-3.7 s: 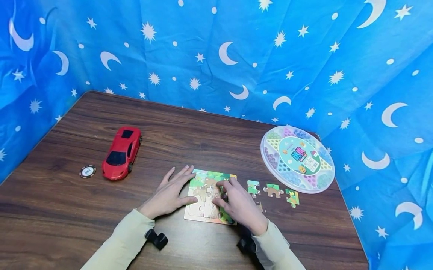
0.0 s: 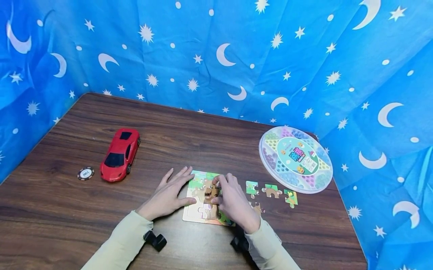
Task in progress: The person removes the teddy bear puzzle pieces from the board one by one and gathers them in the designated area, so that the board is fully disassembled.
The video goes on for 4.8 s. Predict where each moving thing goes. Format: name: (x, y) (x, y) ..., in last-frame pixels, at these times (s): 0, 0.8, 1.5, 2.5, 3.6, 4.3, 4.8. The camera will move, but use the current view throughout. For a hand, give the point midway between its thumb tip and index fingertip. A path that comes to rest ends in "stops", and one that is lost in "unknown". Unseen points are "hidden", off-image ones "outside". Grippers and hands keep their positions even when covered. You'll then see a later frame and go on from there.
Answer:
brown bear-face puzzle piece: (212, 193) (213, 192) (257, 188) (273, 210) hidden (273, 210) (273, 210)
right hand: (215, 192) (216, 190) (260, 183) (277, 204) (246, 197) (209, 208) (209, 208)

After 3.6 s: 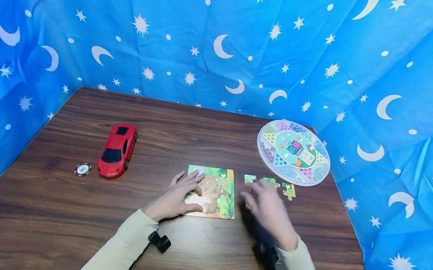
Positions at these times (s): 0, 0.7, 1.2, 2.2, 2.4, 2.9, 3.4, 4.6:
right hand: (245, 191) (208, 202) (208, 203) (211, 201) (221, 197) stops

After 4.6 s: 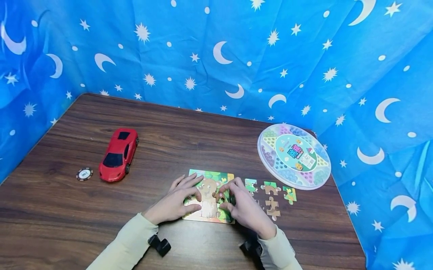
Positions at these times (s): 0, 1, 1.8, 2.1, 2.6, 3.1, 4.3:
green and brown edge puzzle piece: (224, 196) (292, 198) (293, 208) stops
right hand: (222, 199) (296, 194) (303, 207) (303, 207) (302, 209) stops

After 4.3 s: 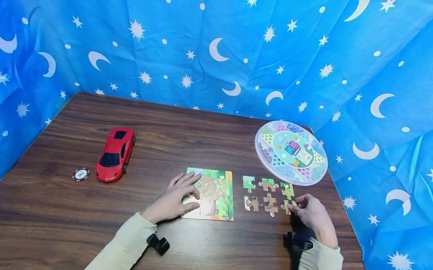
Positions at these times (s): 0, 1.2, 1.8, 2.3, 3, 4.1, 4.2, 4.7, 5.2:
yellow-green corner puzzle piece with bear foot: hidden (192, 206) (192, 206) (192, 206) (192, 206) (241, 216) (248, 222) (252, 234) (250, 234)
right hand: (297, 204) (234, 189) (199, 205) (199, 206) (199, 206) (246, 215) (253, 220) (256, 230) (254, 231)

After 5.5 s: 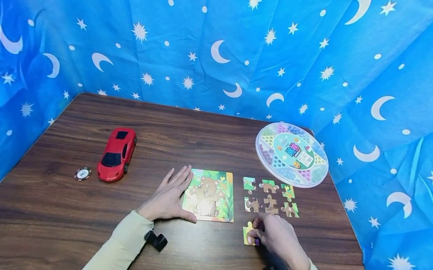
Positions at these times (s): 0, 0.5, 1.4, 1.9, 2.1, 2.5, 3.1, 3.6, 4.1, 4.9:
pink and brown edge puzzle piece: (207, 209) (207, 209) (207, 209) (203, 208) (203, 208) (203, 206) (202, 208) (214, 208) (259, 209) (277, 242)
right hand: (254, 232) (241, 218) (204, 206) (206, 207) (207, 206) (206, 206) (204, 206) (216, 205) (259, 208) (278, 238)

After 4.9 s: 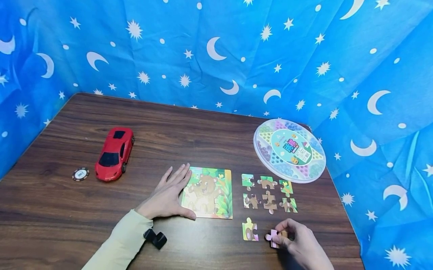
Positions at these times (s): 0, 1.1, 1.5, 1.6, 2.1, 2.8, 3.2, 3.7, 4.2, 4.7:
right hand: (277, 233) (277, 229) (277, 229) (277, 230) (277, 230) (268, 218) (237, 204) (219, 199) (218, 204) (221, 204)

